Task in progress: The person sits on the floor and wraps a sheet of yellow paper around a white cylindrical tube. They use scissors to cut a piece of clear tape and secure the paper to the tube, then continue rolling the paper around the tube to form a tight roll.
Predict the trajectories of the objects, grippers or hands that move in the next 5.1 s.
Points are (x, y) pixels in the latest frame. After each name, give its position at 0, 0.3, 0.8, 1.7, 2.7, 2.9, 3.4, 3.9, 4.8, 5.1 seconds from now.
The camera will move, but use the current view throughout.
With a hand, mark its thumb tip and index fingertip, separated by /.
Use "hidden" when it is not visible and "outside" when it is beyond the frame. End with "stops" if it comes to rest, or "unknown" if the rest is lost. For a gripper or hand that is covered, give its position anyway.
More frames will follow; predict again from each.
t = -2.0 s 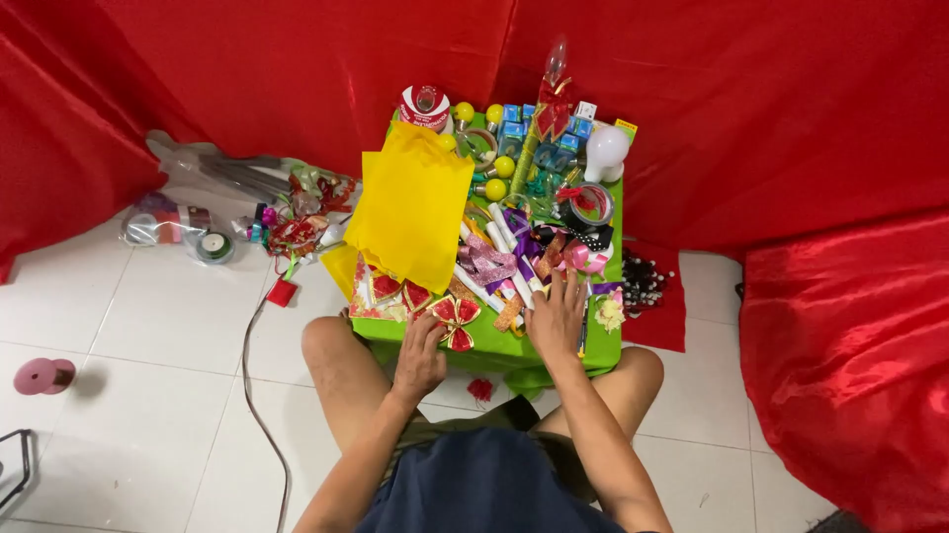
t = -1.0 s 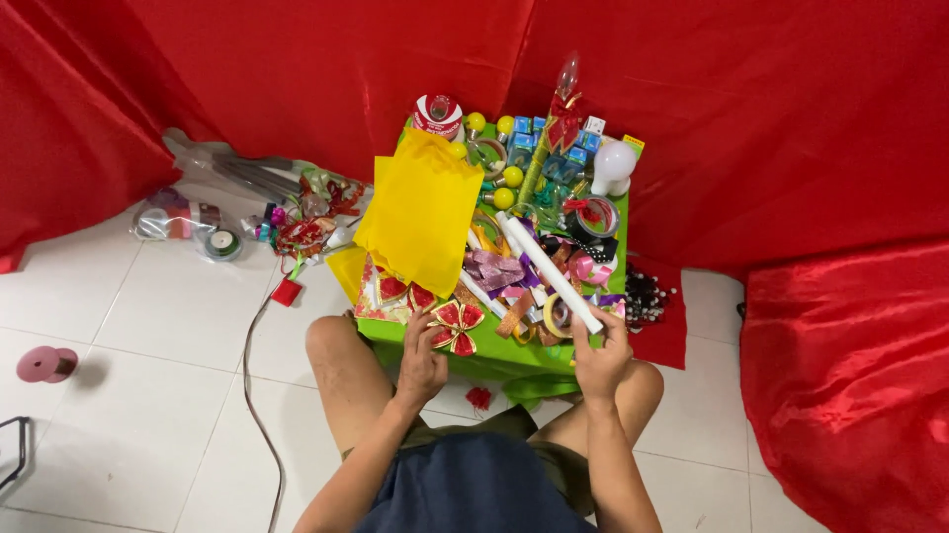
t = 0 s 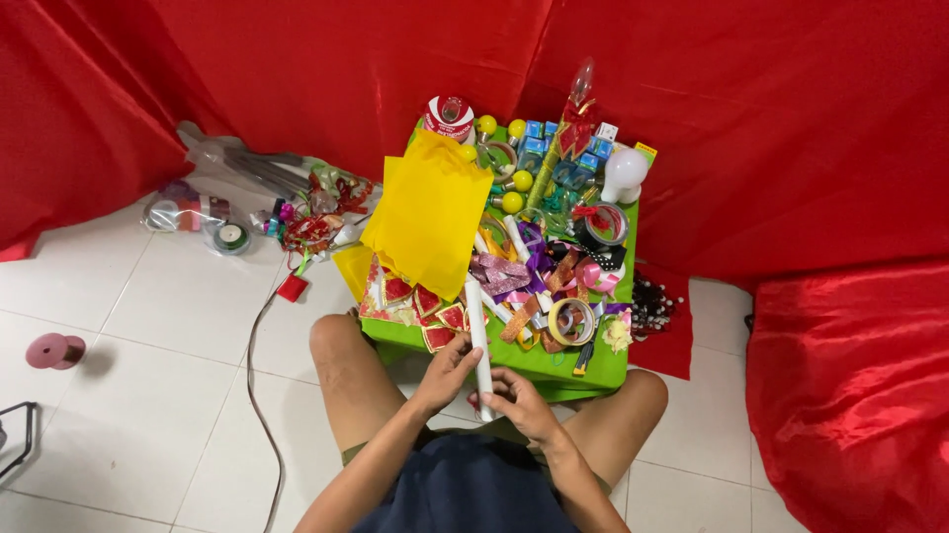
white tube: (479, 349) (517, 366) (532, 362) (533, 361) (578, 335) (587, 339) (607, 337) (596, 330) (543, 342) (541, 337)
yellow paper sheet: (432, 219) (432, 219) (432, 219) (426, 211) (497, 335) (510, 358) (516, 384) (505, 372) (485, 352) (488, 354)
left hand: (481, 350)/(486, 349) (472, 319)/(479, 316) (495, 278)/(472, 245) (484, 265)/(464, 234) (520, 401)/(531, 375) (489, 351)/(488, 325) (485, 344)/(496, 322) (475, 346)/(479, 329) (453, 335)/(462, 322) (459, 340)/(468, 326)
right hand: (482, 396)/(476, 378) (483, 403)/(492, 384) (500, 396)/(503, 373) (502, 395)/(504, 372) (539, 351)/(548, 354) (543, 362)/(558, 366) (561, 370)/(572, 363) (548, 354)/(561, 353) (526, 375)/(531, 335) (528, 362)/(543, 326)

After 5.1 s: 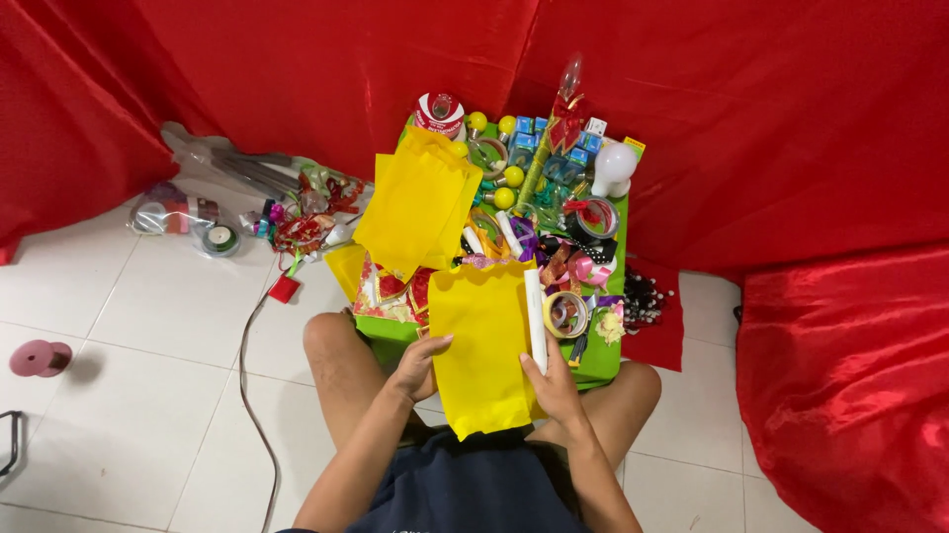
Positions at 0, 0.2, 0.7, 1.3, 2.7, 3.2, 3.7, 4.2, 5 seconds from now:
white tube: (535, 332) (532, 328) (491, 360) (490, 380) (459, 251) (441, 240) (481, 350) (487, 351) (526, 313)
yellow paper sheet: (483, 349) (485, 350) (475, 344) (495, 385) (391, 369) (388, 368) (421, 375) (458, 398) (450, 316)
left hand: (455, 337)/(463, 323) (458, 341)/(466, 323) (427, 333)/(428, 304) (467, 392)/(475, 359) (356, 347)/(352, 321) (365, 357)/(365, 333) (429, 345)/(439, 314) (437, 347)/(443, 317) (477, 370)/(481, 349)
right hand: (523, 357)/(537, 321) (534, 346)/(539, 315) (512, 386)/(507, 351) (513, 402)/(508, 370) (473, 276)/(477, 261) (453, 280)/(457, 251) (508, 379)/(506, 352) (506, 377)/(501, 353) (522, 350)/(531, 330)

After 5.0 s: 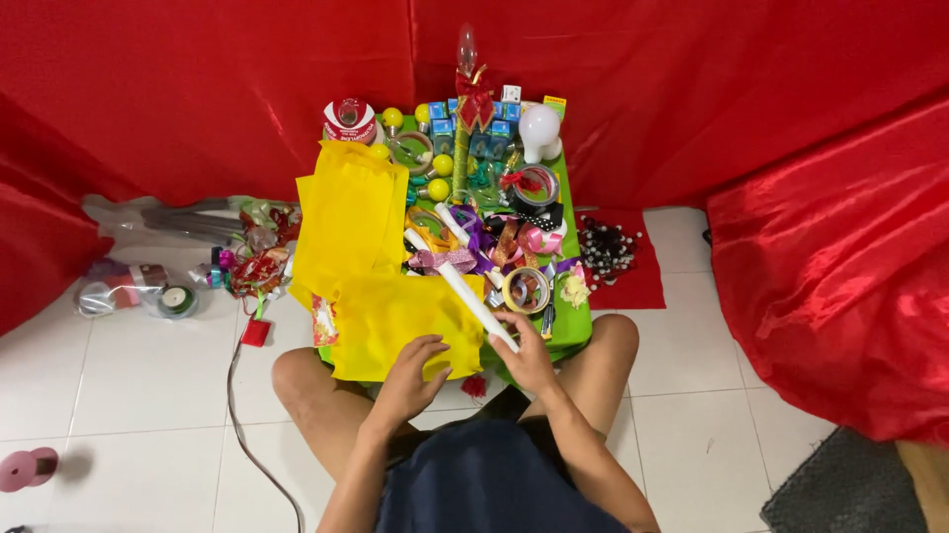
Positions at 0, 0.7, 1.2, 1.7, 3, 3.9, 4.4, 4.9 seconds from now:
white tube: (477, 305) (475, 273) stops
pale yellow tape roll: (525, 290) (525, 290) (523, 290) (475, 329) (467, 332) (466, 335) stops
left hand: (449, 371)/(449, 349) (454, 384)/(451, 361) (460, 375)/(462, 356) (461, 352)/(456, 326) (446, 354)/(445, 354) (445, 354)/(446, 351) (436, 351)/(435, 346) (433, 346)/(432, 342)
right hand: (489, 340)/(493, 317) (491, 298)/(498, 284) (516, 316)/(517, 306) (480, 350)/(473, 350) (464, 362)/(468, 349) stops

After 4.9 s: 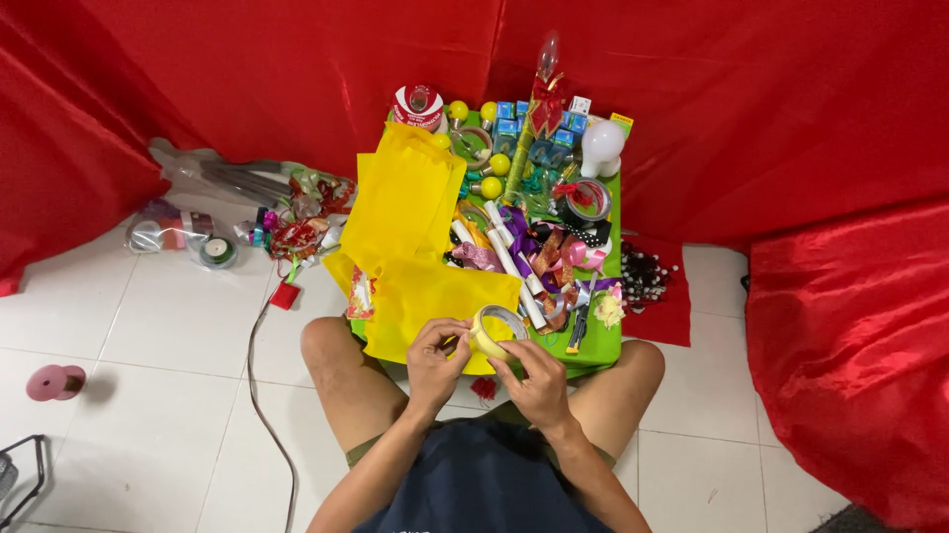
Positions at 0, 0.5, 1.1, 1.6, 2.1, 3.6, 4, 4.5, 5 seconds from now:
pale yellow tape roll: (498, 332) (516, 342) (502, 358) (486, 339) (476, 313) (472, 315) (472, 317) (472, 317) (467, 310)
black and yellow utility knife: (578, 327) (578, 327) (584, 322) (589, 320) (561, 359) (513, 365) (515, 365) (515, 366) (508, 360)
left hand: (469, 335)/(468, 331) (474, 343)/(481, 328) (491, 376)/(497, 353) (483, 362)/(479, 338) (454, 329)/(470, 318) (466, 336)/(467, 328) (464, 340)/(466, 329) (468, 341)/(470, 328) (463, 334)/(466, 323)
right hand: (491, 358)/(498, 344) (517, 362)/(521, 344) (571, 331)/(585, 324) (576, 335)/(591, 317) (556, 370)/(556, 349) (514, 372)/(509, 358) (515, 372)/(509, 358) (517, 373)/(511, 358) (508, 368)/(503, 355)

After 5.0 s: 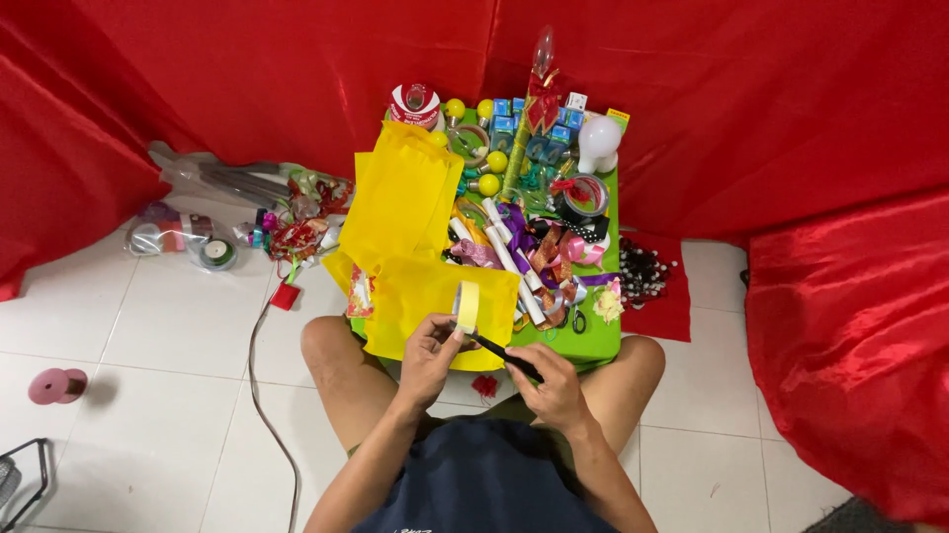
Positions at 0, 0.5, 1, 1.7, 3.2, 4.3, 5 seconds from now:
pale yellow tape roll: (466, 308) (413, 296) (469, 328) (503, 357) (580, 305) stops
black and yellow utility knife: (507, 357) (586, 323) (593, 323) (594, 337) stops
left hand: (462, 332)/(465, 321) (412, 317)/(413, 305) (461, 346)/(467, 335) (492, 364)/(505, 344) (480, 346)/(481, 338) (500, 354)/(499, 341) (533, 272)/(537, 275)
right hand: (508, 365)/(502, 352) (583, 333)/(600, 317) (591, 331)/(598, 314) (523, 369)/(514, 344) (510, 354)/(507, 343) (518, 350)/(515, 348) (583, 340)/(577, 338)

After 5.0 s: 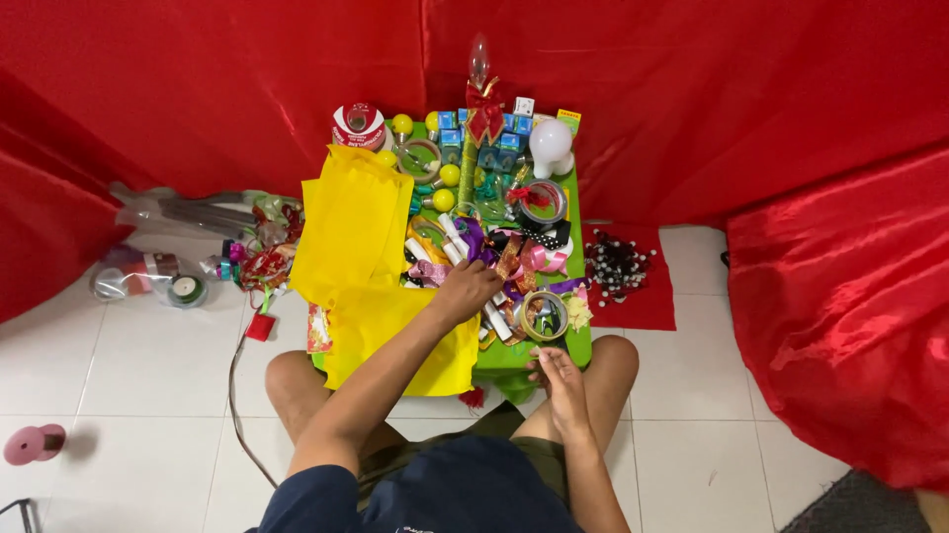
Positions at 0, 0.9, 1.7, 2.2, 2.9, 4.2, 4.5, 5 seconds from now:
white tube: (477, 292) (484, 291) (413, 296) (417, 301) (409, 333) (428, 364) (435, 357) (444, 358)
yellow paper sheet: (402, 342) (402, 342) (402, 342) (408, 347) (411, 366) (445, 357) (451, 348) (455, 346)
left hand: (490, 286)/(495, 289) (481, 274)/(484, 276) (403, 303)/(409, 288) (405, 307)/(410, 296) (407, 339)/(412, 330) (419, 368)/(429, 361) (425, 363)/(436, 355) (432, 367)/(442, 362)
right hand: (544, 353)/(539, 351) (552, 348)/(546, 347) (500, 338)/(496, 331) (459, 324)/(462, 317) (453, 365)/(440, 332) (471, 409)/(468, 378) (475, 399)/(475, 352) (491, 382)/(486, 341)

